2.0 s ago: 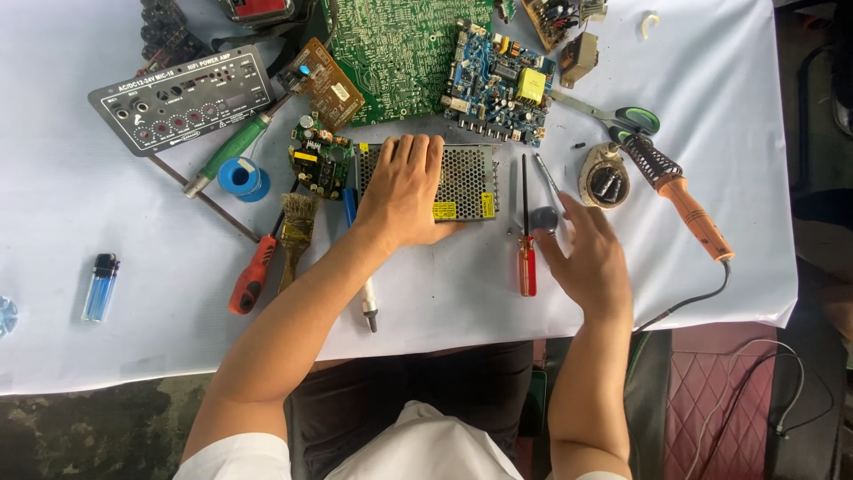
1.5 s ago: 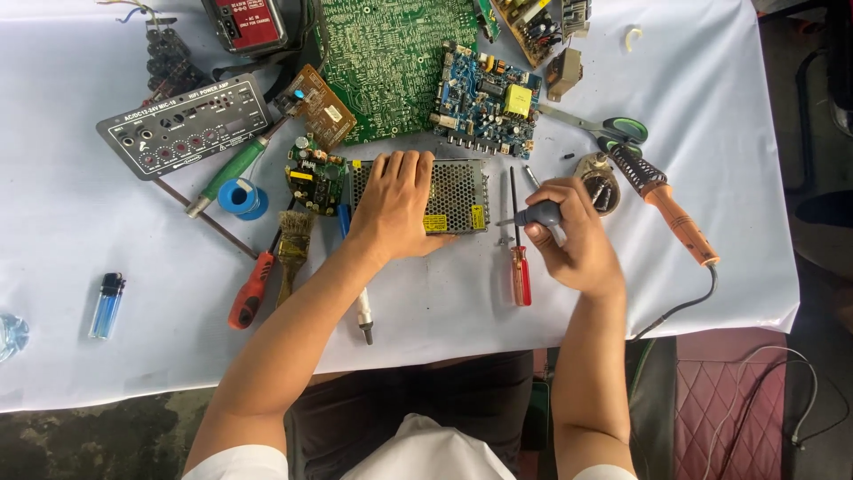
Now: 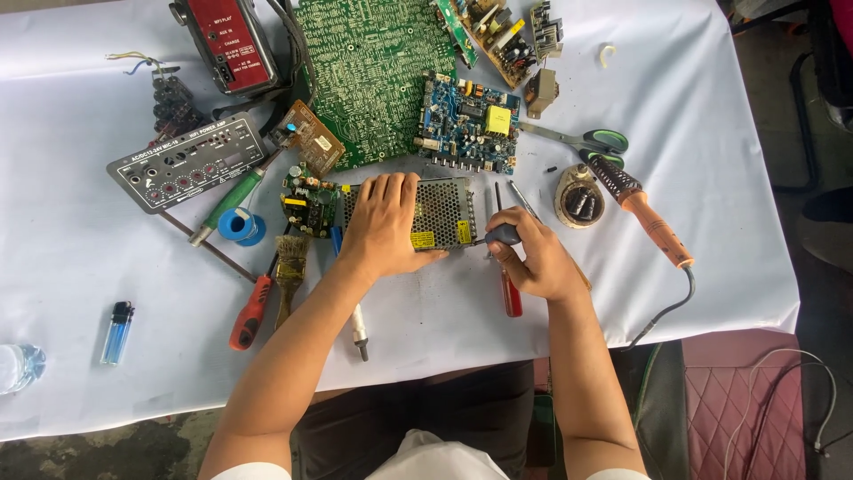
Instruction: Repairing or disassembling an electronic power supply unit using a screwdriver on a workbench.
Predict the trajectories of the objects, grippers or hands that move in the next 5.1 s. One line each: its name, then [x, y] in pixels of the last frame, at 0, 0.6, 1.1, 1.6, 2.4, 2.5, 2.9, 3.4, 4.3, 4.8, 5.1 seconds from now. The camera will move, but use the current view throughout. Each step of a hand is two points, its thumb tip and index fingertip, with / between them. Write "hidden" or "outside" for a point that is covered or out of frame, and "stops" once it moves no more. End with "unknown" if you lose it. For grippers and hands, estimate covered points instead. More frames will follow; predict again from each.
stubby gray screwdriver: [501, 236] [500, 236] [497, 243] [501, 241] [492, 251] [493, 250] [486, 249] [493, 247] stops
right hand: [489, 241]/[487, 227] [489, 241]/[487, 229] [486, 246]/[482, 234] [492, 244]/[490, 235] [478, 244]/[484, 243] stops

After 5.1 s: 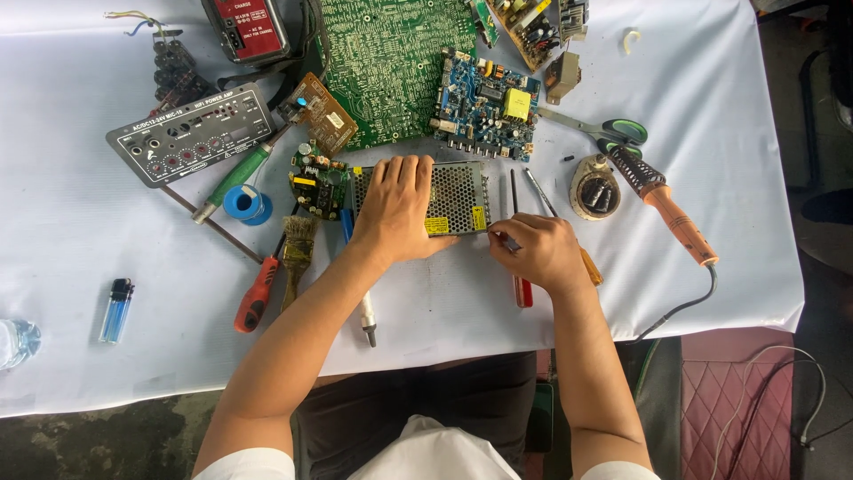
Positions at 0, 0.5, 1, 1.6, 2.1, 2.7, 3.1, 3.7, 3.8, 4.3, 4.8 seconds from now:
right hand: [496, 233]/[496, 233] [494, 229]/[498, 228] [493, 230]/[496, 228] [489, 231]/[495, 225] [494, 230]/[493, 224] [496, 231]/[491, 224] [489, 233]/[492, 228] [496, 232]/[495, 228] [498, 231]/[497, 226] [502, 221]/[502, 213] [497, 218]/[498, 214]

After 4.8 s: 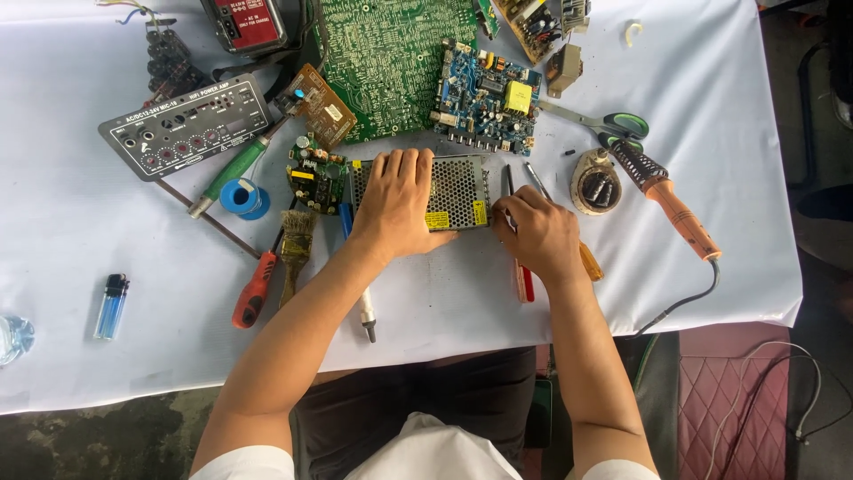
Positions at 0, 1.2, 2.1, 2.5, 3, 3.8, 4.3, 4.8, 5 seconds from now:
stubby gray screwdriver: [512, 223] [519, 227] [513, 225] [512, 226] [519, 228] [509, 232] [504, 237] stops
right hand: [498, 213]/[498, 209] [493, 226]/[494, 222] [481, 227]/[492, 224] [482, 227]/[496, 223] [488, 226]/[495, 222] [496, 224]/[499, 222] [499, 223]/[498, 229] stops

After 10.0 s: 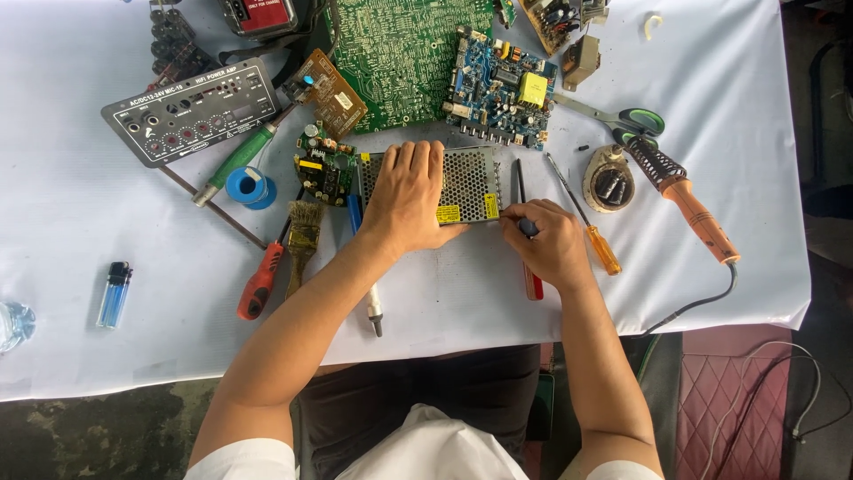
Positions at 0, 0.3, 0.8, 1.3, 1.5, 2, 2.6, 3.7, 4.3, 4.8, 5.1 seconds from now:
stubby gray screwdriver: [526, 228] [526, 226] [527, 226] [535, 223] [575, 207] [546, 219] [545, 213] [538, 216] stops
right hand: [500, 216]/[504, 216] [501, 216]/[501, 216] [504, 217]/[504, 217] [517, 215]/[511, 214] [573, 209]/[573, 182] [539, 209]/[546, 201] [530, 218]/[548, 199] stops

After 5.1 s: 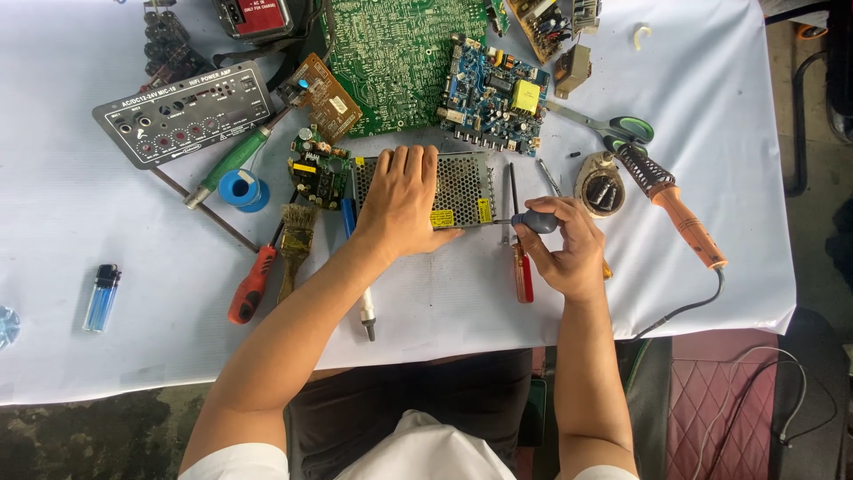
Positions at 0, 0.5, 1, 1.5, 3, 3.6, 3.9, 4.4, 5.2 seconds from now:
stubby gray screwdriver: [533, 221] [531, 220] [531, 220] [533, 220] [534, 216] [533, 216] [528, 215] [519, 210] [520, 209]
right hand: [519, 224]/[537, 206] [519, 224]/[536, 207] [519, 223]/[536, 206] [519, 223]/[536, 206] [521, 220]/[540, 202] [521, 220]/[538, 200] [516, 223]/[537, 196] [503, 221]/[521, 186] [514, 215]/[531, 201]

